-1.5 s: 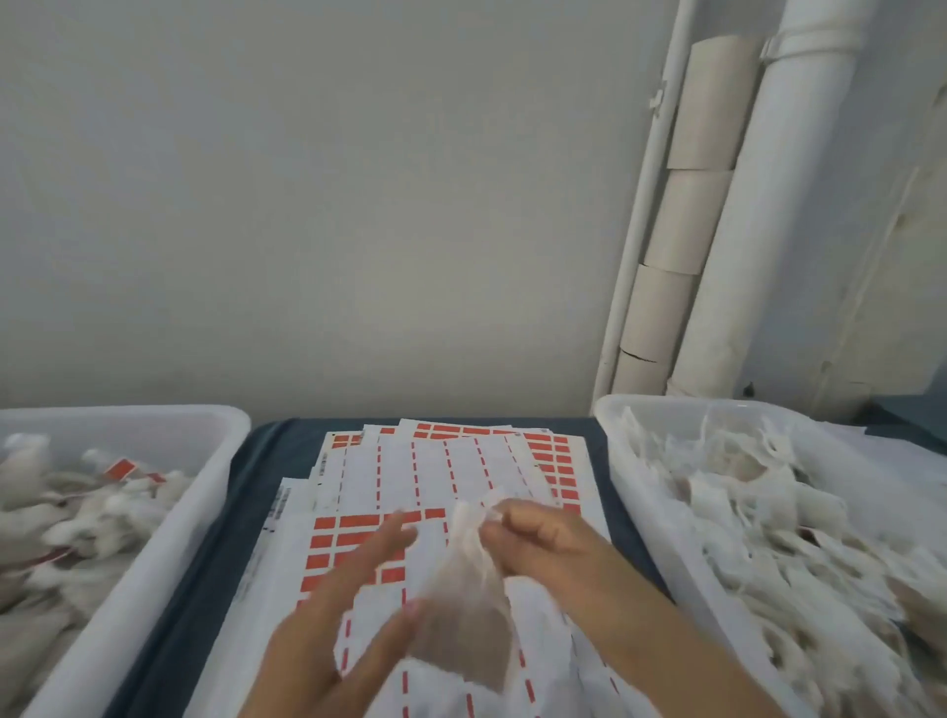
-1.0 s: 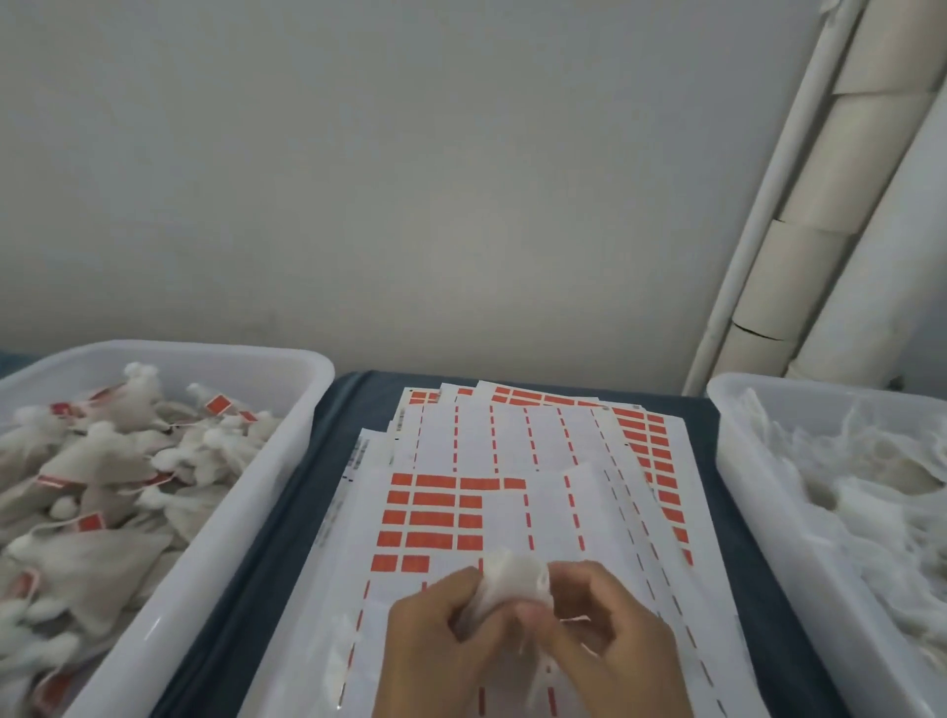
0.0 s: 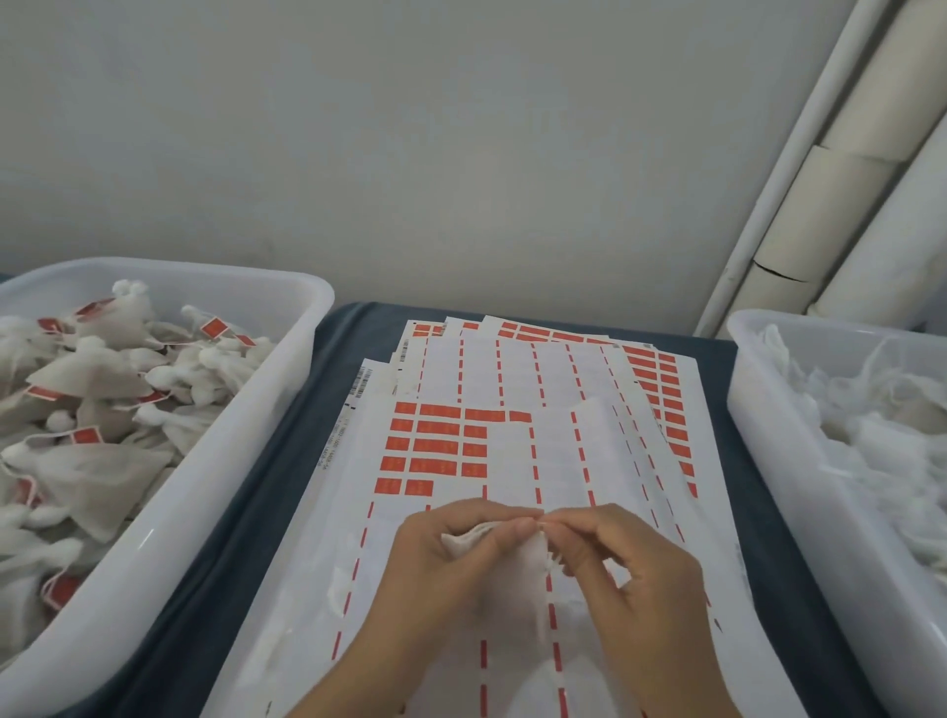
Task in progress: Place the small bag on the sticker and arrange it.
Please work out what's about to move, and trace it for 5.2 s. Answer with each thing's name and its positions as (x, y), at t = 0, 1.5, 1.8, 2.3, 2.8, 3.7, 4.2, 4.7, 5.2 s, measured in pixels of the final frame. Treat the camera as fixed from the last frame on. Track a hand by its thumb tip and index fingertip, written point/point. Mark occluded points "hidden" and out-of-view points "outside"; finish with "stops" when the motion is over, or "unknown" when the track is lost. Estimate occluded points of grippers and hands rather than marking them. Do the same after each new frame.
small white drawstring bag: (511, 577) (542, 614) (579, 610) (557, 603) (554, 604) (564, 564) (520, 608) hidden hidden
white sheet with red stickers: (485, 570) (485, 570) (485, 570) (485, 570) (485, 570) (485, 570) (485, 570) (485, 570) (465, 508)
left hand: (537, 519)/(554, 513) (567, 592)/(541, 656) (575, 586)/(575, 592) (549, 551)/(553, 556) (528, 524)/(512, 496) (569, 562)/(547, 557) (441, 460)/(462, 464) (452, 449)/(452, 431) (476, 464)/(461, 430)
right hand: (540, 536)/(528, 520) (539, 540)/(520, 532) (557, 520)/(556, 510) (546, 547)/(516, 525) (547, 553)/(503, 549) (554, 523)/(521, 513) (505, 567)/(507, 485) (556, 482)/(617, 430) (518, 442)/(542, 423)

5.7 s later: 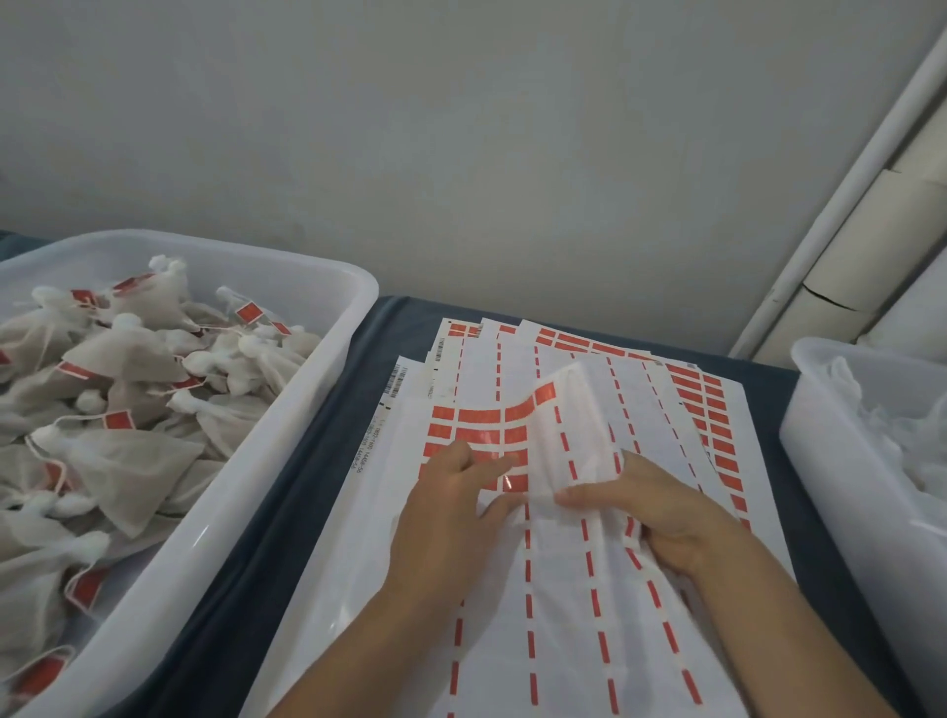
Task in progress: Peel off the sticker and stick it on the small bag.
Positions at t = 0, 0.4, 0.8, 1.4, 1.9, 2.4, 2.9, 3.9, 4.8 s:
red two-panel sticker: (511, 483) (511, 483) (527, 477) (526, 479) (521, 474) (549, 462) (659, 481) (678, 461) (614, 579)
white sheet with red stickers: (540, 548) (544, 543) (551, 540) (547, 546) (547, 540) (558, 628) stops
left hand: (523, 483)/(509, 443) (524, 484)/(514, 454) (531, 501)/(527, 470) (519, 524)/(514, 491) (524, 485)/(523, 470) (556, 464)/(549, 458) (571, 482)/(555, 518) (586, 547)/(594, 548) (590, 548)/(593, 566)
right hand: (543, 484)/(553, 451) (555, 482)/(561, 464) (540, 477)/(547, 446) (544, 473)/(553, 434) (543, 472)/(552, 434) (631, 396)/(621, 432) (632, 529)/(639, 475) (622, 535)/(668, 463) (605, 569)/(599, 562)

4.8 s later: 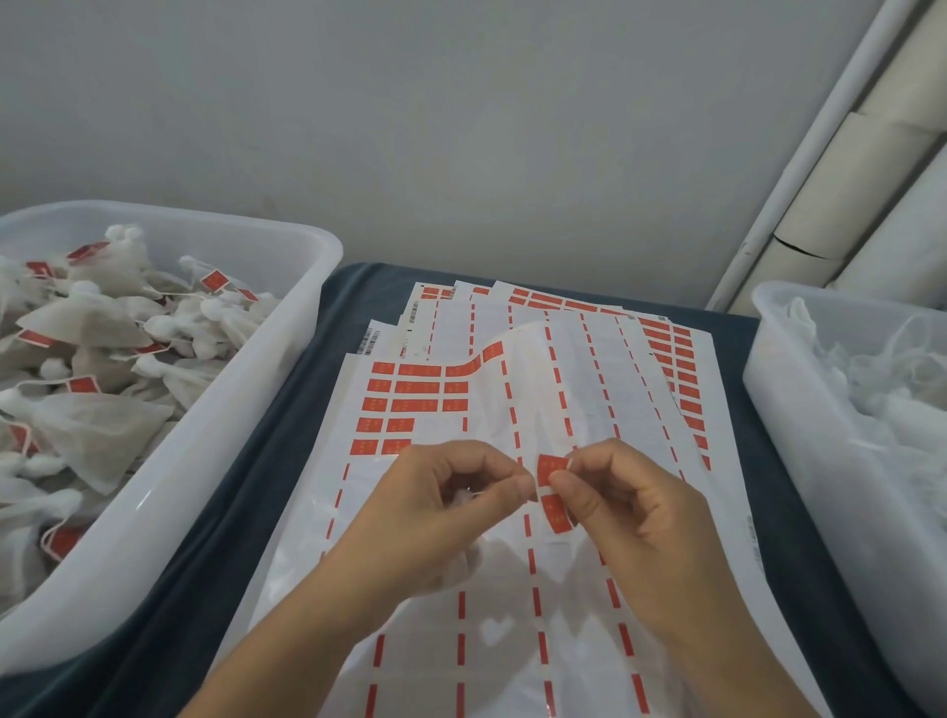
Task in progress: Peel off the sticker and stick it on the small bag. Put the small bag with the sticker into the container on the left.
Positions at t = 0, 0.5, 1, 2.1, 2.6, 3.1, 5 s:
small white drawstring bag: (456, 567) (456, 561) (463, 560) (505, 603) (513, 614) (514, 619) hidden
red two-panel sticker: (556, 493) (537, 476) (549, 475) (535, 460) (541, 466) (540, 470) hidden
left hand: (541, 473)/(545, 489) (534, 472)/(541, 476) (547, 475)/(543, 481) (540, 475)/(550, 466) (540, 478)/(551, 460) (539, 472)/(545, 481) unknown
right hand: (552, 489)/(548, 484) (615, 439)/(602, 390) (573, 472)/(555, 465) (552, 487)/(543, 450) (564, 485)/(543, 453) (556, 491)/(565, 485) unknown

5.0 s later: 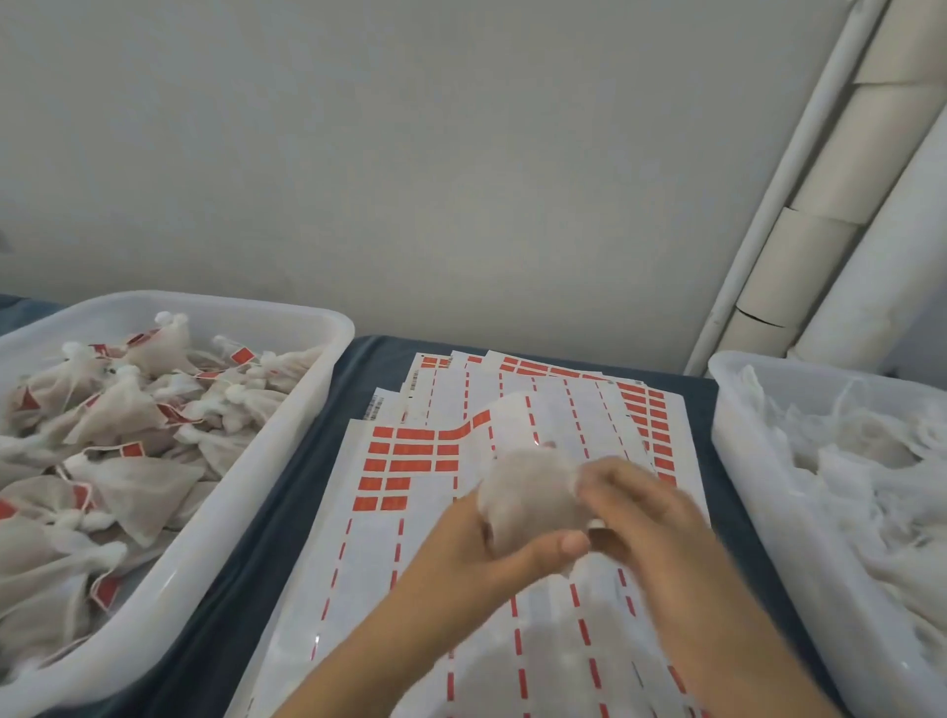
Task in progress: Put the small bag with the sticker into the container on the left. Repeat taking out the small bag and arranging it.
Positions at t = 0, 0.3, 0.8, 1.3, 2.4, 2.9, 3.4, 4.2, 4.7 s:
small white drawstring bag: hidden (486, 523) (548, 559) (535, 616) (499, 545) (517, 606) (562, 593) (534, 605) (547, 554)

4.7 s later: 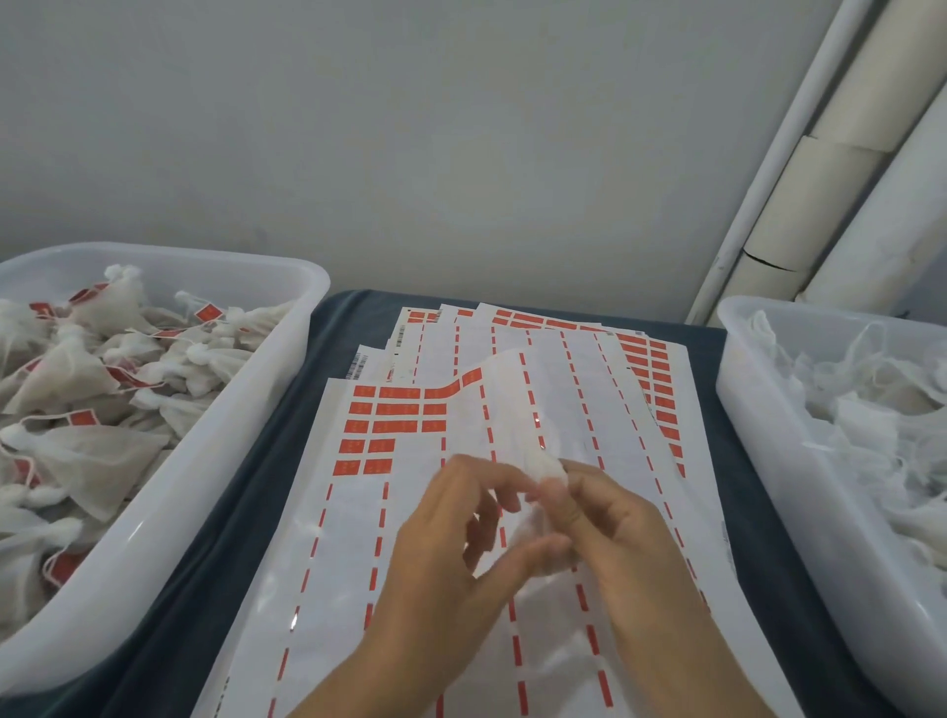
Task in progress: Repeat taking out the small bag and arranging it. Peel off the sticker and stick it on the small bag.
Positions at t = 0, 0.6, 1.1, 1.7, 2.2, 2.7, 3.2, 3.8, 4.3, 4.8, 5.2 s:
small white drawstring bag: (545, 521) (524, 610) (527, 541) hidden hidden hidden hidden (496, 500) (443, 519) (447, 546) (448, 590)
red two-panel sticker: (361, 466) (361, 466) (361, 466) (361, 466) (380, 448) (371, 448) (379, 443) (437, 395) (467, 406) (546, 448) (580, 502)
white sheet with red stickers: (471, 540) (471, 540) (437, 537) (449, 544) (452, 543) (451, 543) (462, 539) (436, 529) (461, 553) stops
left hand: (578, 539)/(544, 503) (386, 413)/(389, 442) (365, 437)/(337, 423) (384, 446)/(377, 457) (394, 451)/(406, 458) (388, 449)/(404, 438) (398, 445)/(407, 444) (364, 424)/(313, 355) (488, 462)/(488, 458) (470, 450)/(507, 494) (490, 477)/(524, 514)
right hand: (544, 478)/(510, 495) (482, 527)/(458, 479) (513, 452)/(494, 479) (392, 442)/(388, 421) (388, 466)/(394, 443) (389, 455)/(390, 436) (394, 451)/(408, 429) (491, 381)/(480, 385) (524, 406)/(502, 403) (590, 477)/(572, 449) (583, 505)/(583, 460)

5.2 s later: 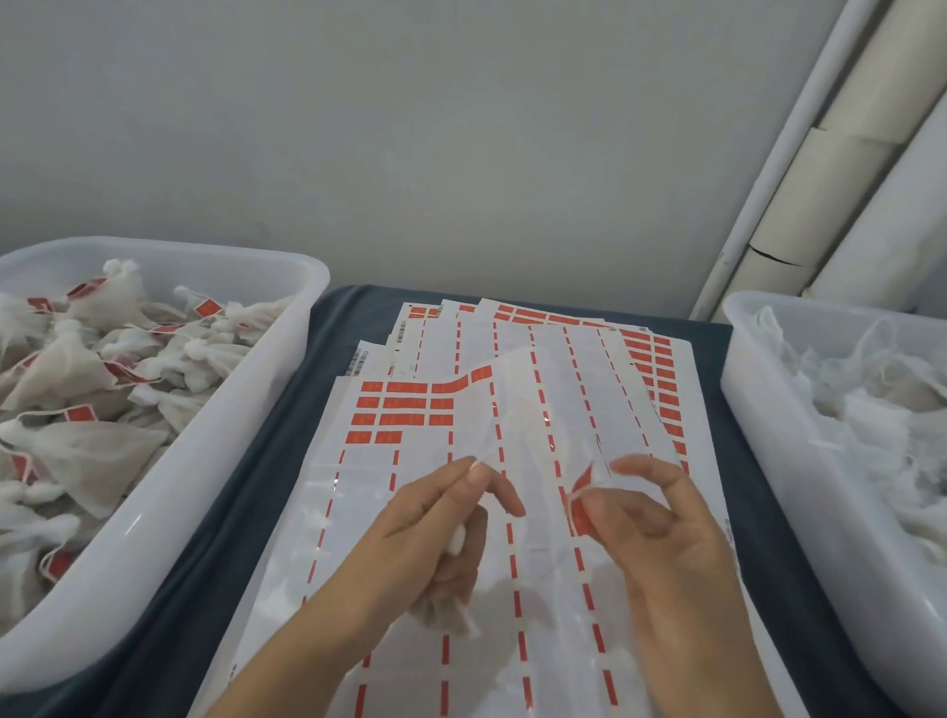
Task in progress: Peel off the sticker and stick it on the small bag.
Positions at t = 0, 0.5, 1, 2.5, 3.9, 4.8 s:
small white drawstring bag: (447, 589) (446, 641) hidden (472, 617) (473, 620) (499, 643)
red two-panel sticker: (582, 500) (544, 547) (554, 533) (547, 515) (522, 488) (541, 506)
left hand: (490, 474)/(525, 512) (533, 540)/(543, 574) (549, 545)/(563, 561) (545, 535)/(548, 514) (503, 490)/(513, 475) (526, 509)/(536, 503)
right hand: (585, 503)/(584, 457) (549, 541)/(530, 539) (559, 531)/(544, 517) (567, 519)/(553, 497) (539, 528)/(527, 489) (542, 538)/(556, 500)

